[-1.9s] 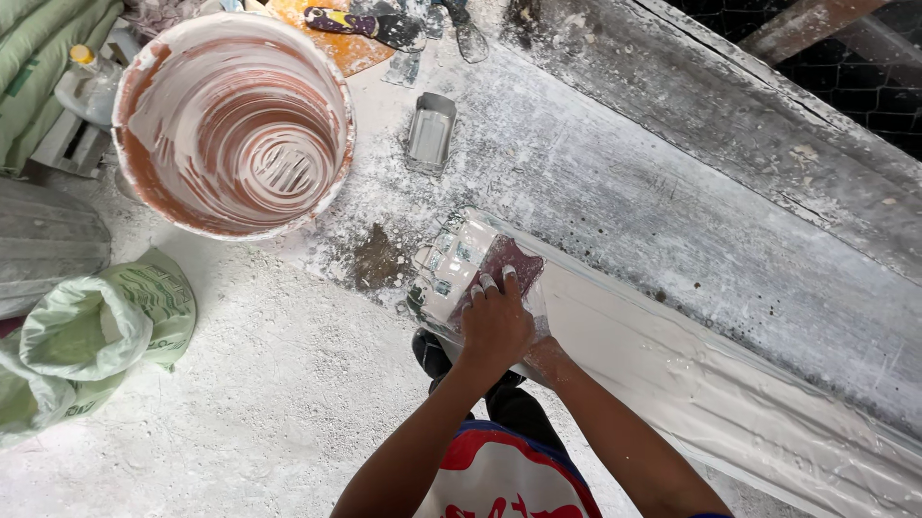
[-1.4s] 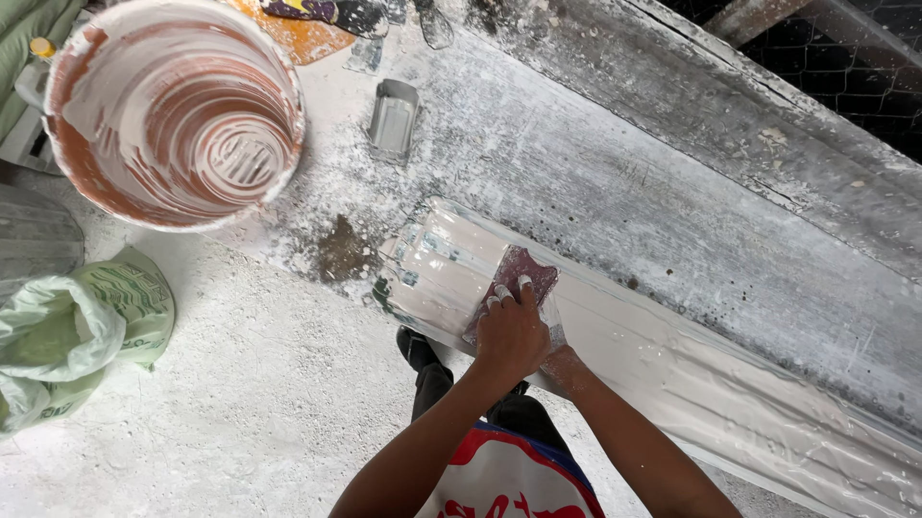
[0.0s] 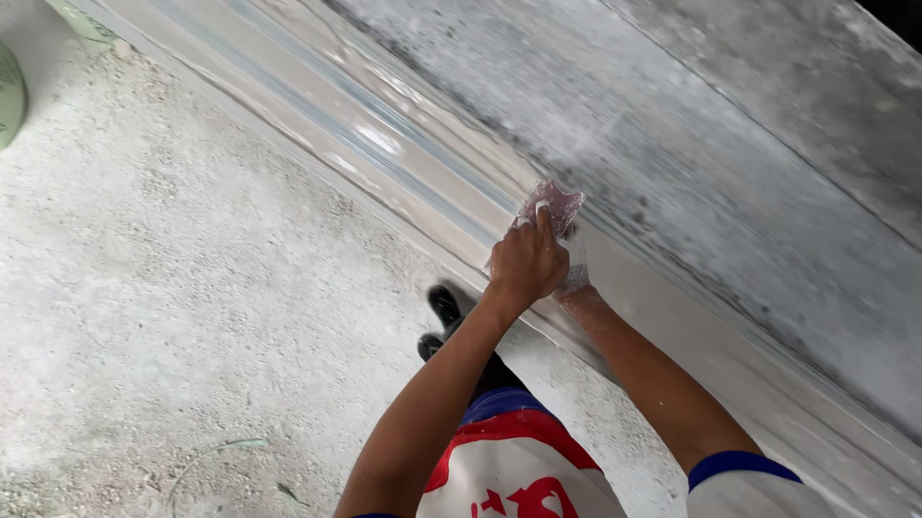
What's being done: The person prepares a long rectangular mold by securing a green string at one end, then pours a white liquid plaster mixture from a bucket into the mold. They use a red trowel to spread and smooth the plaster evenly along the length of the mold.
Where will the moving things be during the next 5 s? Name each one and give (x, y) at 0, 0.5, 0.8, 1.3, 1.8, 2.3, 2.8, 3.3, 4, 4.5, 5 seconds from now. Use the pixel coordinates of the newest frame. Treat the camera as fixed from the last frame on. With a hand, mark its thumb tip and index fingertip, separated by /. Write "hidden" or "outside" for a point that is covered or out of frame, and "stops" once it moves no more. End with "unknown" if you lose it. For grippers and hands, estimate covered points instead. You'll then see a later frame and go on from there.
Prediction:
dark red flat trowel (plaster scraper): (546, 220) (736, 399) (817, 449) outside outside outside outside outside outside outside outside
left hand: (554, 253)/(536, 210) (743, 431)/(724, 386) (835, 482)/(814, 441) outside outside outside outside outside outside outside outside
right hand: (526, 249)/(540, 215) (674, 392)/(680, 363) (755, 436)/(763, 408) (863, 488)/(872, 458) outside outside outside outside outside (904, 509)/outside (737, 353)/(745, 306)

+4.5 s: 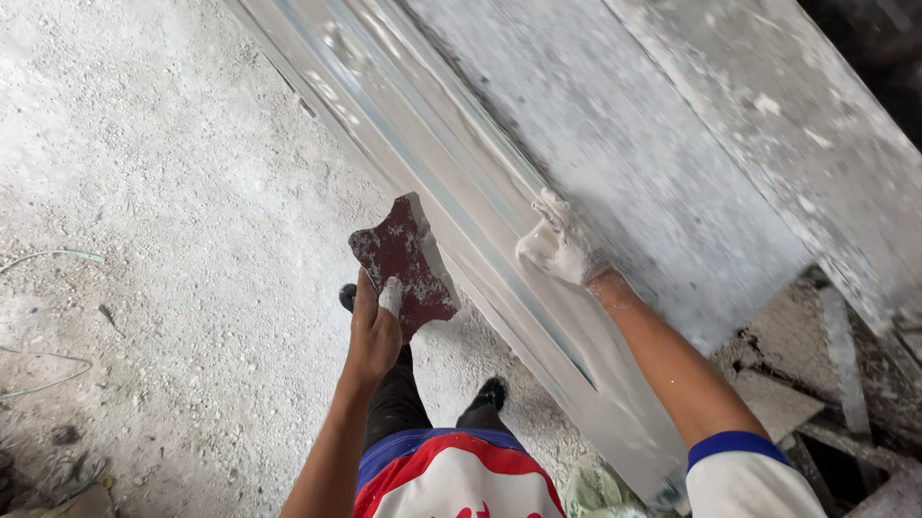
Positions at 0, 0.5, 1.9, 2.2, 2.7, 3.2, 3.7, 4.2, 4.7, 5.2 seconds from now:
dark red flat trowel (plaster scraper): (405, 266) outside outside outside outside outside outside outside outside outside
left hand: (382, 302)/(371, 259) outside outside outside outside outside outside outside outside outside
right hand: (525, 257)/(538, 204) (403, 8)/outside outside outside outside outside outside outside outside outside

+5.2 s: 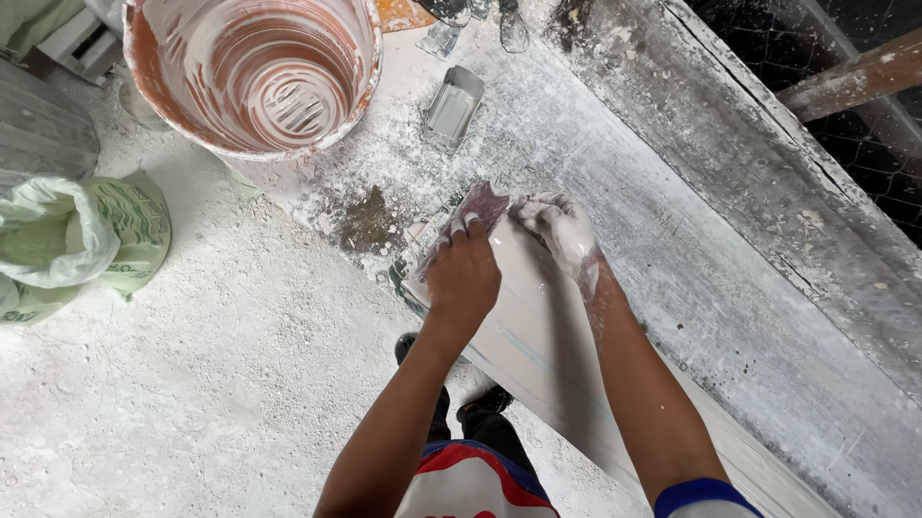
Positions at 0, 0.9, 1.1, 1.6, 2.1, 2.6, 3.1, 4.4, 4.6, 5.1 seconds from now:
dark red flat trowel (plaster scraper): (468, 224) (265, 410) (286, 390) (453, 272) (480, 223) (497, 227) (594, 333) outside outside outside
left hand: (484, 251)/(468, 219) (282, 449)/(260, 424) (301, 436)/(280, 404) (453, 327)/(448, 284) (508, 257)/(487, 228) (519, 259)/(497, 222) (616, 363)/(594, 322) outside outside outside
right hand: (541, 207)/(533, 198) (56, 94)/(57, 73) (201, 93)/(185, 90) (535, 235)/(535, 230) (482, 254)/(476, 238) (488, 253)/(484, 238) (556, 336)/(554, 317) outside outside outside

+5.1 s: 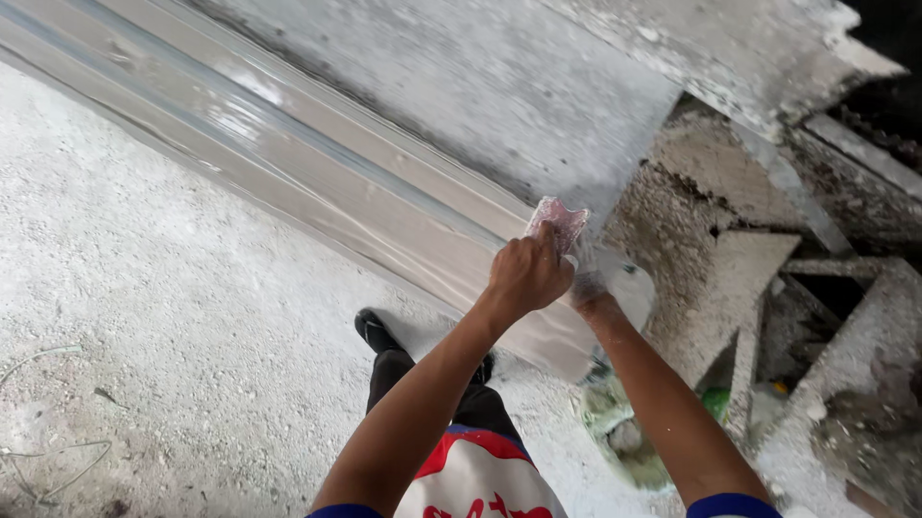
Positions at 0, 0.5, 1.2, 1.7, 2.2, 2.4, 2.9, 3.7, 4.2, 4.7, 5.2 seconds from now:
dark red flat trowel (plaster scraper): (556, 232) (602, 295) (578, 270) (419, 379) (370, 328) (310, 282) (128, 201) outside outside outside outside
left hand: (557, 259)/(537, 223) (603, 329)/(589, 287) (557, 303)/(563, 263) (410, 403)/(424, 357) (357, 351)/(361, 305) (300, 304)/(305, 261) (106, 216)/(109, 174) outside outside outside outside
right hand: (535, 253)/(549, 216) (566, 312)/(585, 275) (594, 334)/(615, 290) (591, 393)/(594, 338) (529, 365)/(519, 322) (471, 323)/(458, 285) (332, 235)/(313, 188) (6, 2)/outside outside outside outside

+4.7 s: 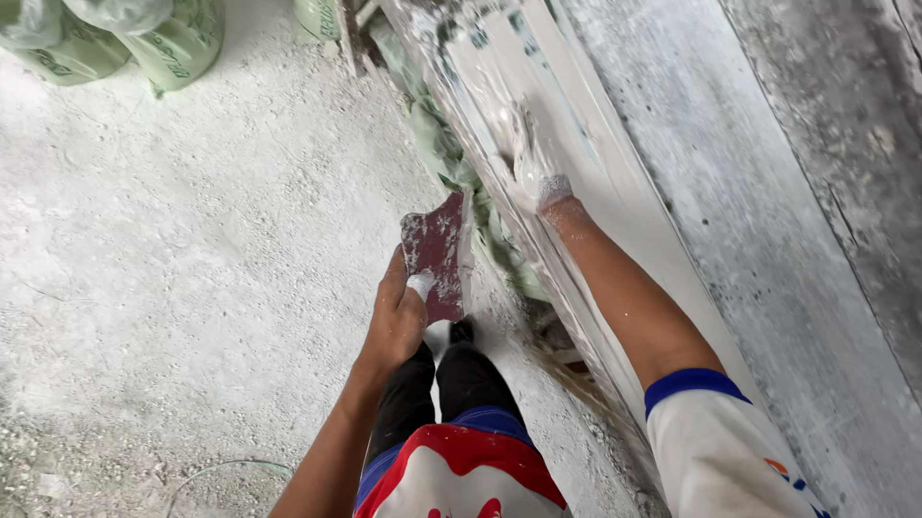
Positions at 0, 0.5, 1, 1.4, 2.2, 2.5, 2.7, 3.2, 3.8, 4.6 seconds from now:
dark red flat trowel (plaster scraper): (438, 259) (319, 116) (340, 31) outside outside outside outside outside outside outside
left hand: (410, 291)/(421, 238) (296, 139)/(307, 105) (305, 44)/(310, 21) outside outside outside outside outside outside (415, 15)/(425, 3)
right hand: (496, 161)/(520, 111) (493, 12)/(478, 32) outside/(467, 1) outside outside outside outside outside outside (450, 57)/(455, 43)

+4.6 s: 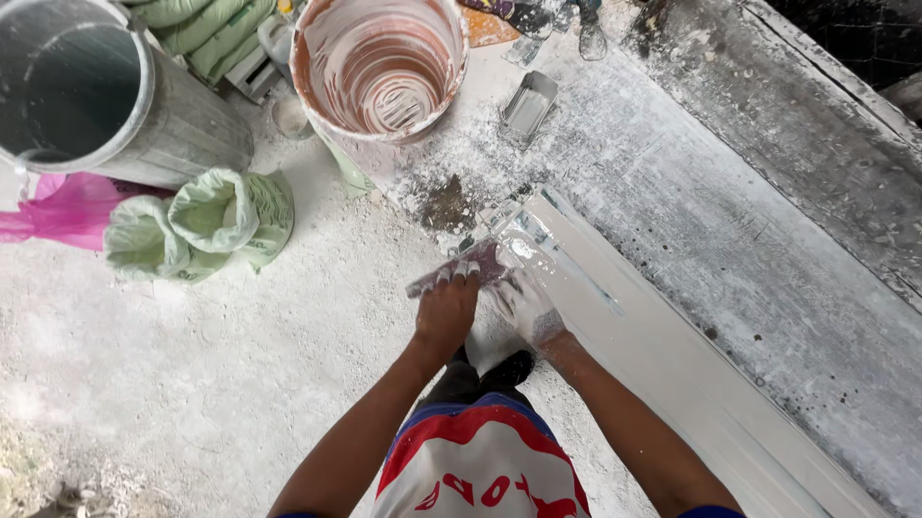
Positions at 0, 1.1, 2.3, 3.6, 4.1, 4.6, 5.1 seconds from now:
dark red flat trowel (plaster scraper): (461, 269) (462, 291) (495, 281) outside outside outside outside
left hand: (463, 298)/(467, 280) (482, 325)/(480, 296) (507, 317)/(492, 269) outside outside outside outside
right hand: (497, 296)/(498, 284) (444, 238)/(442, 231) (516, 294)/(518, 277) outside/(711, 502) outside outside outside

